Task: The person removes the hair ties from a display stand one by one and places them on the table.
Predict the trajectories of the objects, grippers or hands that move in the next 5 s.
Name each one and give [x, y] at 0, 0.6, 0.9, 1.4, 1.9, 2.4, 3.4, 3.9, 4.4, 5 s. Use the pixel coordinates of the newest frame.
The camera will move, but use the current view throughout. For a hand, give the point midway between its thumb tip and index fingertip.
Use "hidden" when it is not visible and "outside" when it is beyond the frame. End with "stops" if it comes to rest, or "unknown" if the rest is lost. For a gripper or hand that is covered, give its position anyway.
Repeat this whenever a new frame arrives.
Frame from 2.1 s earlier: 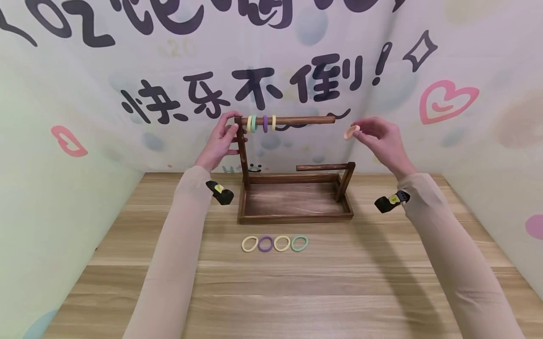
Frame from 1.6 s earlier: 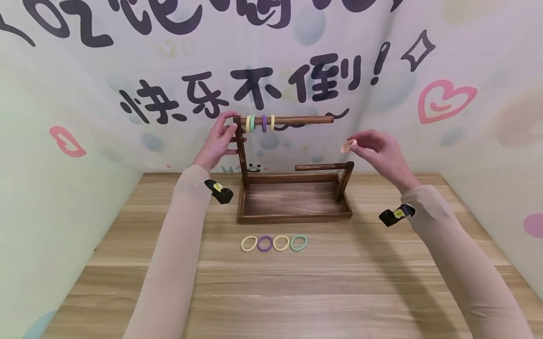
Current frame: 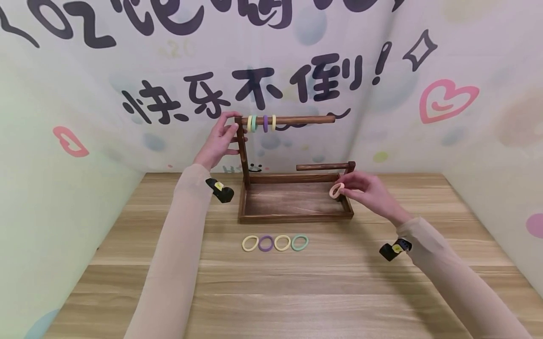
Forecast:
pink hair tie: [336, 190] [334, 203] [334, 210] [332, 223] [326, 231] [320, 235] [317, 243] stops
right hand: [338, 187] [336, 201] [336, 207] [333, 220] [328, 228] [322, 232] [321, 236] [323, 226] [321, 216] [317, 198]

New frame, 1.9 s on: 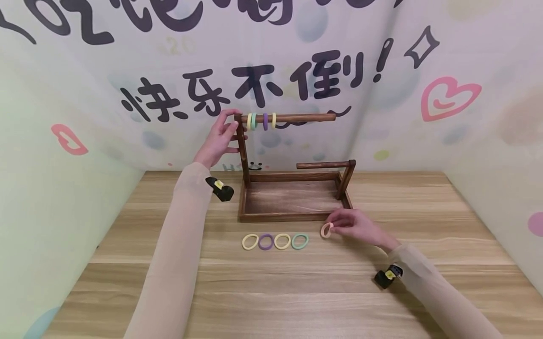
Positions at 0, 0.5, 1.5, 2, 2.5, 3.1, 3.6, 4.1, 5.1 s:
pink hair tie: [327, 230] [320, 234] [317, 242] stops
right hand: [328, 227] [322, 230] [321, 235] [323, 225] [321, 214] [317, 197] [308, 180] [299, 157] [281, 119]

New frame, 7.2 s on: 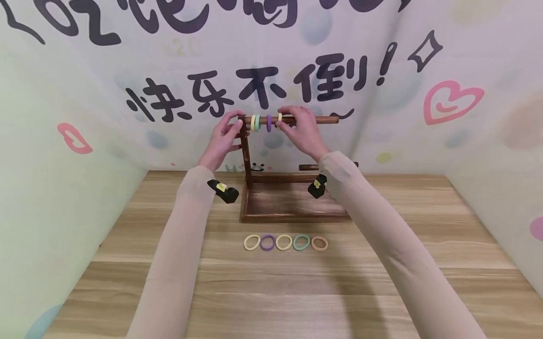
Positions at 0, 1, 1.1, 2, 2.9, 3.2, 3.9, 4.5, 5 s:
yellow hair tie: [280, 119] [296, 118] [297, 117] [311, 117] [326, 116] [331, 116] [342, 118] [345, 128] [345, 141]
right hand: [277, 117] [292, 117] [293, 117] [307, 115] [323, 115] [327, 116] [339, 116] [344, 124] [344, 136]

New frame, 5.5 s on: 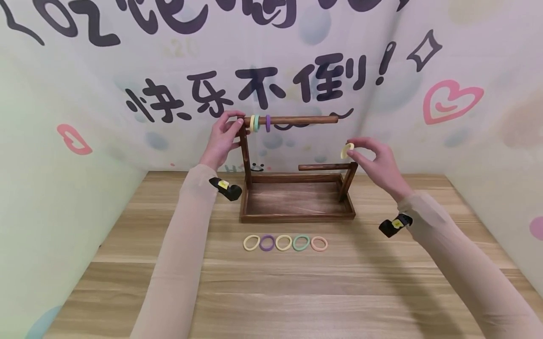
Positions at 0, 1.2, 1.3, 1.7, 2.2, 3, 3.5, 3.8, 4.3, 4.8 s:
yellow hair tie: [347, 151] [343, 182] [343, 186] [342, 198] [343, 210] [344, 226] [338, 240] stops
right hand: [347, 147] [345, 178] [344, 181] [344, 196] [343, 206] [343, 221] [338, 235] [339, 238] [341, 233] [329, 201]

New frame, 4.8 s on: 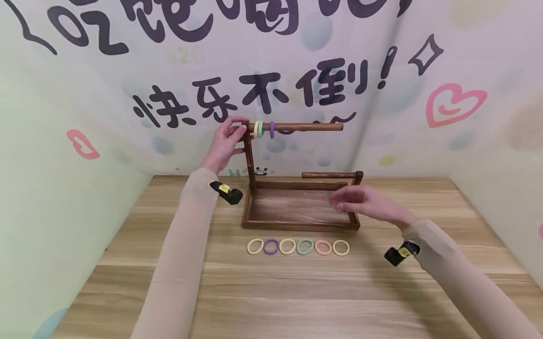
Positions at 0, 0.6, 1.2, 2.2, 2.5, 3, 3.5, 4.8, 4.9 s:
purple hair tie: [272, 130] [272, 130] [272, 130] [273, 130] [273, 129] [272, 128] [276, 126] [302, 124] [304, 124]
right hand: [332, 204] [310, 163] [294, 133] [271, 126] [271, 126] [270, 126] [273, 124] [299, 123] [301, 123]

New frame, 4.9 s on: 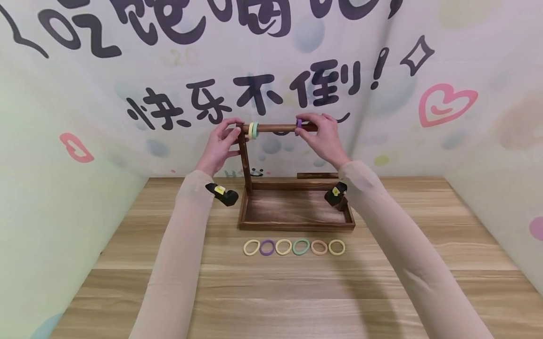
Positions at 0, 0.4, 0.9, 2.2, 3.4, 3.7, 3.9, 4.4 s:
purple hair tie: [299, 125] [307, 125] [320, 125] [356, 140] [362, 175] [363, 187] [363, 193] [360, 207]
right hand: [295, 124] [303, 124] [316, 123] [354, 137] [363, 175] [363, 186] [364, 192] [360, 207]

